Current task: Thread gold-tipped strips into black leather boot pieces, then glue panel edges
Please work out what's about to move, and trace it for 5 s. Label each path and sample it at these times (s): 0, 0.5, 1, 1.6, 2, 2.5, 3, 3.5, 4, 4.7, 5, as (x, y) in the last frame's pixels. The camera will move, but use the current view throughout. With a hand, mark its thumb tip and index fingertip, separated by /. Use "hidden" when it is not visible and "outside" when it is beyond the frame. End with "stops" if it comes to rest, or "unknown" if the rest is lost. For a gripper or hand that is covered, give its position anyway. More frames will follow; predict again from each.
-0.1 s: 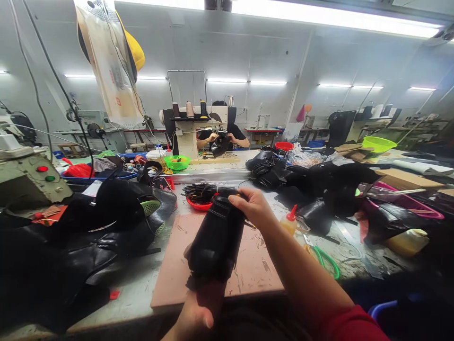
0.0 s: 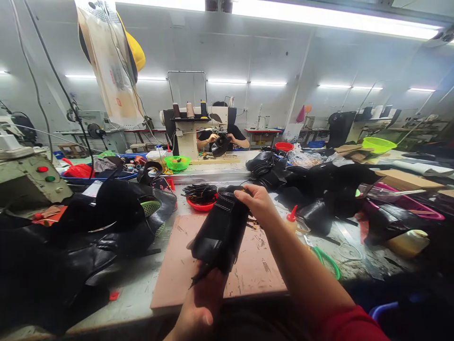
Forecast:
black leather boot piece: (221, 235) (223, 233) (224, 234) (220, 247) (220, 250) (220, 252) (219, 252) (222, 249) (222, 247) (222, 225) (218, 238)
left hand: (202, 323)/(210, 258) (188, 288)/(212, 272) (188, 283)/(213, 272) (215, 290)/(230, 270) (222, 295)/(231, 264) (223, 297)/(233, 279) (224, 298)/(232, 279) (227, 296)/(232, 274) (226, 293)/(230, 276) (201, 234)/(203, 219) (207, 220)/(207, 211)
right hand: (234, 194)/(243, 202) (236, 190)/(241, 198) (236, 191)/(241, 198) (228, 202)/(233, 208) (224, 206)/(233, 211) (225, 211)/(233, 216) (235, 222)/(233, 219) (227, 219)/(228, 223) (227, 219)/(225, 222) (254, 242)/(248, 244) (238, 273)/(238, 278)

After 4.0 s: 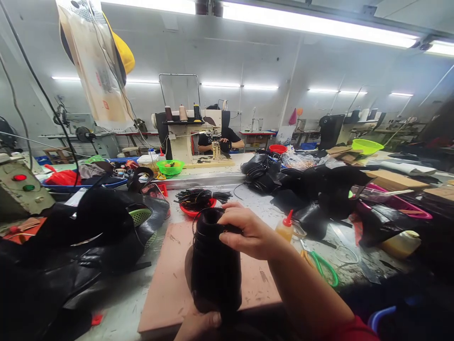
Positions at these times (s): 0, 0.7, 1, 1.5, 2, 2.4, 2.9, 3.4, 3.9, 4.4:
black leather boot piece: (216, 263) (216, 238) (211, 252) (203, 258) (207, 264) (202, 273) (199, 291) (196, 283) (195, 290) (199, 289)
left hand: (221, 316)/(226, 293) (193, 248)/(196, 231) (200, 232)/(201, 221) (208, 318)/(216, 297) (212, 320)/(225, 315) (209, 340)/(210, 331) (201, 266)/(199, 263) (206, 260)/(200, 268) (204, 262)/(198, 269) (202, 266)/(196, 281)
right hand: (220, 234)/(219, 236) (250, 255)/(244, 259) (234, 291)/(234, 297) (214, 305)/(217, 308) (227, 259)/(220, 264) (209, 241)/(209, 245) (208, 257)/(203, 262) (206, 283)/(197, 281) (209, 281)/(200, 281) (215, 287)/(203, 284)

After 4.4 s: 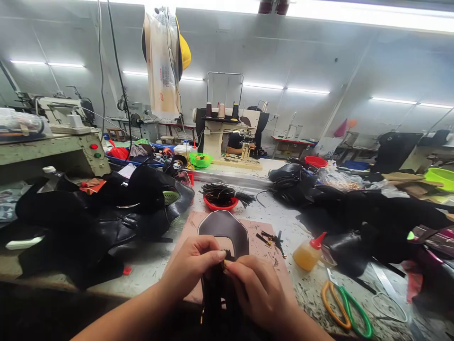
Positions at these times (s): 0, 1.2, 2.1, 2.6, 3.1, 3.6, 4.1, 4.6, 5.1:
black leather boot piece: (221, 270) (227, 252) (229, 252) (229, 252) (228, 258) (225, 258) (223, 255) (216, 252) (225, 241)
left hand: (227, 252)/(218, 263) (231, 268)/(231, 276) (231, 268)/(231, 278) (228, 265)/(229, 277) (226, 241)/(224, 251) (219, 231)/(227, 250) (226, 230)/(223, 242) (215, 200)/(215, 208) (204, 198)/(206, 206)
right hand: (236, 274)/(225, 267) (243, 299)/(230, 288) (238, 303)/(228, 293) (237, 299)/(226, 288) (229, 282)/(221, 287) (225, 289)/(221, 288) (231, 275)/(223, 273) (226, 288)/(219, 284) (253, 262)/(248, 266)

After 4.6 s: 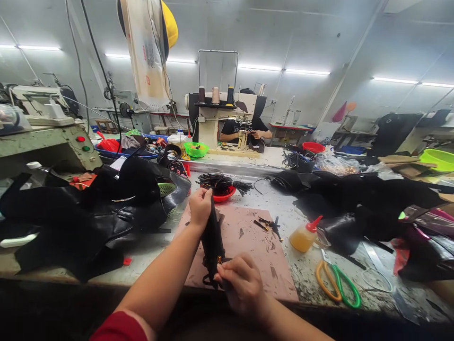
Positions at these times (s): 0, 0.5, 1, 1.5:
black leather boot piece: (212, 242) (221, 230) (227, 245) (225, 241)
left hand: (210, 190)/(210, 198) (199, 189)/(201, 196) (206, 236)/(214, 228) (219, 258)/(221, 245)
right hand: (223, 275)/(215, 272) (249, 249)/(244, 253) (264, 214)/(260, 214) (263, 210)/(266, 203)

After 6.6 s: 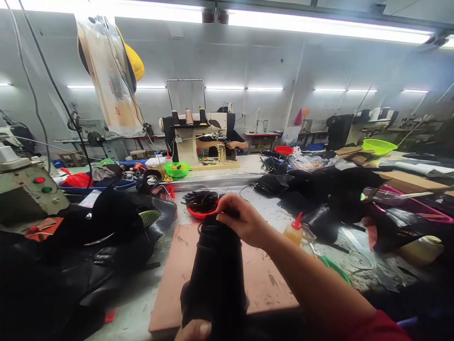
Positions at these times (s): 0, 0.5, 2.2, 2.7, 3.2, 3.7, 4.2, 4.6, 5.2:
black leather boot piece: (216, 278) (220, 275) (214, 261) (219, 259) (211, 262) (222, 258) (221, 250) (226, 255) (218, 266)
right hand: (218, 216)/(220, 211) (219, 209)/(218, 207) (283, 211)/(242, 215) (279, 219)/(239, 218) (248, 232)/(238, 235) (234, 272)/(244, 275) (238, 294)/(237, 287) (245, 264)/(242, 268) (221, 233)/(221, 236)

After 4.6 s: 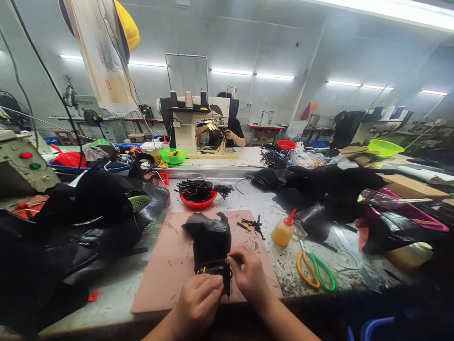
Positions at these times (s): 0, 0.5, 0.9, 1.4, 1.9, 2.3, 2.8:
black leather boot piece: (211, 248) (202, 258) (195, 275) (189, 279) (189, 275) (189, 263) (190, 262)
left hand: (217, 284)/(224, 287) (198, 313)/(201, 313) (200, 263)/(193, 249) (197, 257)/(191, 269) (200, 271)/(193, 283) (193, 291)/(196, 298) (193, 294)/(196, 297)
right hand: (230, 258)/(226, 262) (209, 226)/(209, 229) (205, 249)/(199, 255) (206, 277)/(189, 277) (211, 290)/(190, 287) (208, 312)/(195, 315) (204, 314)/(193, 312)

